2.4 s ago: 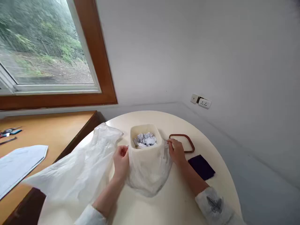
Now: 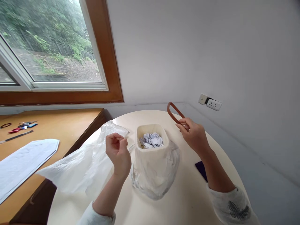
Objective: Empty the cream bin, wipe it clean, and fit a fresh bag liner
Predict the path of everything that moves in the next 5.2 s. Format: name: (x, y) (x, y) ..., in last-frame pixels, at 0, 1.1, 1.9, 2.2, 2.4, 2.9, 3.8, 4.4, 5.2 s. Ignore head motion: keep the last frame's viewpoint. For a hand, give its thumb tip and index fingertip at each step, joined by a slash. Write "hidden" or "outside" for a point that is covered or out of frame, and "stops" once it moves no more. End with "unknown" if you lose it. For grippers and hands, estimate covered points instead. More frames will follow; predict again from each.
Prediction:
brown bin rim ring: (178, 116) (150, 115) (148, 126) (150, 125) (150, 127) (151, 134) (150, 136) stops
left hand: (126, 140)/(120, 139) (136, 122)/(136, 120) (133, 123)/(127, 113) (135, 124)/(131, 116) (135, 124)/(138, 120) (140, 129)/(139, 126) (141, 132)/(139, 128) (141, 132)/(140, 128) (141, 134)/(142, 130)
right hand: (179, 125)/(179, 125) (164, 128)/(161, 129) (170, 126)/(168, 115) (170, 130)/(165, 118) (169, 134)/(163, 124) (170, 138)/(164, 139) (169, 138)/(164, 139) (169, 139)/(167, 140) (169, 139)/(167, 141)

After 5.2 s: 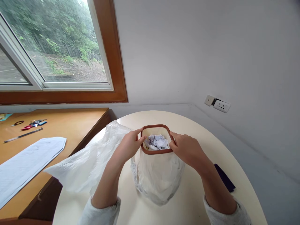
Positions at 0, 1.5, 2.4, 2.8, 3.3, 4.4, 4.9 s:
brown bin rim ring: (157, 139) (156, 139) (149, 124) (147, 120) stops
cream plastic bin: (157, 156) (157, 157) (150, 138) (148, 133) (146, 132) stops
white bag liner with crumpled paper: (157, 171) (159, 174) (152, 150) (150, 144) (148, 142) stops
purple cloth: (225, 178) (225, 178) (214, 182) (212, 177) (208, 178) (133, 176) (135, 175)
left hand: (147, 136)/(147, 131) (157, 157)/(151, 157) (148, 135)/(142, 137) (146, 130)/(143, 130) (141, 128)/(137, 127) (129, 152)/(131, 138) (135, 196)/(141, 171)
right hand: (176, 142)/(173, 144) (173, 142)/(171, 135) (212, 169)/(204, 163) (215, 178)/(208, 169) (209, 180)/(204, 171) (123, 194)/(127, 171) (164, 184)/(164, 192)

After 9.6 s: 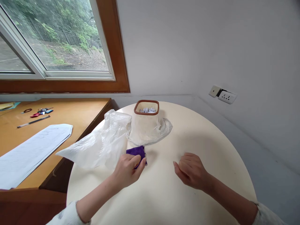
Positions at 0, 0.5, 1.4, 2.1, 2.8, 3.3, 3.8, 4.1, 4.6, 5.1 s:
brown bin rim ring: (147, 108) (147, 108) (146, 107) (146, 107) (146, 107) (146, 107) (146, 107) (147, 107) (148, 106) (146, 99)
left hand: (143, 159)/(133, 170) (141, 134)/(133, 144) (144, 124)/(134, 110) (145, 122)/(135, 108) (150, 121)/(133, 106) (149, 121)/(132, 106) (151, 119)/(130, 106) (152, 118)/(131, 106) (153, 118)/(132, 107) (155, 120)/(133, 107)
right hand: (176, 163)/(187, 177) (159, 127)/(165, 136) (147, 114)/(146, 114) (145, 114)/(144, 113) (143, 114)/(143, 112) (142, 114)/(143, 114) (142, 114)/(142, 117) (143, 114)/(143, 117) (144, 112)/(143, 115) (146, 107)/(141, 108)

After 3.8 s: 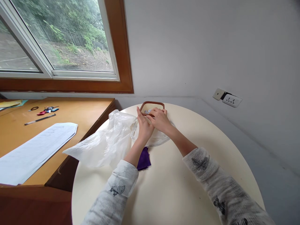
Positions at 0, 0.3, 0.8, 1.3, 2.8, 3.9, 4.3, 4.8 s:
brown bin rim ring: (152, 108) (153, 108) (154, 108) (154, 101) (221, 150) (227, 155) (228, 157) (230, 156)
cream plastic bin: (153, 121) (153, 121) (153, 121) (153, 121) (156, 121) (176, 132) (181, 144) (185, 144)
white bag liner with crumpled paper: (157, 134) (157, 134) (157, 134) (157, 134) (159, 131) (173, 140) (176, 150) (173, 150)
left hand: (157, 120)/(137, 107) (157, 119)/(137, 107) (158, 119)/(138, 107) (160, 122)/(140, 107) (145, 110)/(142, 106) (174, 126)/(169, 126) (180, 138)/(174, 136) (150, 132)/(145, 137)
right hand: (149, 115)/(148, 117) (149, 115)/(149, 118) (150, 113)/(149, 116) (153, 108)/(147, 109) (218, 161)/(214, 159) (225, 167)/(221, 162) (225, 165)/(222, 163) (210, 139)/(206, 139)

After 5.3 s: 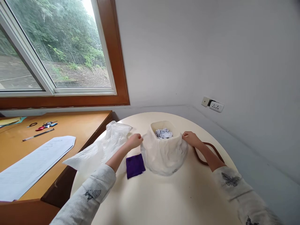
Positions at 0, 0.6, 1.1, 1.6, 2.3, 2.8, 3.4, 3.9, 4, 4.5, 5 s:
white bag liner with crumpled paper: (165, 152) (166, 136) (167, 134) (165, 129) (166, 136) (164, 126) (160, 121) (159, 116) (159, 117) (153, 120) (155, 122)
left hand: (144, 139)/(141, 141) (135, 124)/(134, 120) (125, 123)/(127, 127) (127, 117)/(123, 119) (143, 137)/(147, 130) (149, 119)/(150, 120) (161, 115)/(159, 110) (157, 98)/(159, 98) (158, 98)/(160, 100) (136, 98)/(132, 106) (127, 95)/(125, 102)
right hand: (182, 136)/(183, 139) (200, 121)/(200, 120) (209, 118)/(205, 121) (208, 114)/(215, 119) (189, 129)/(184, 125) (182, 112)/(180, 117) (156, 106)/(153, 113) unknown

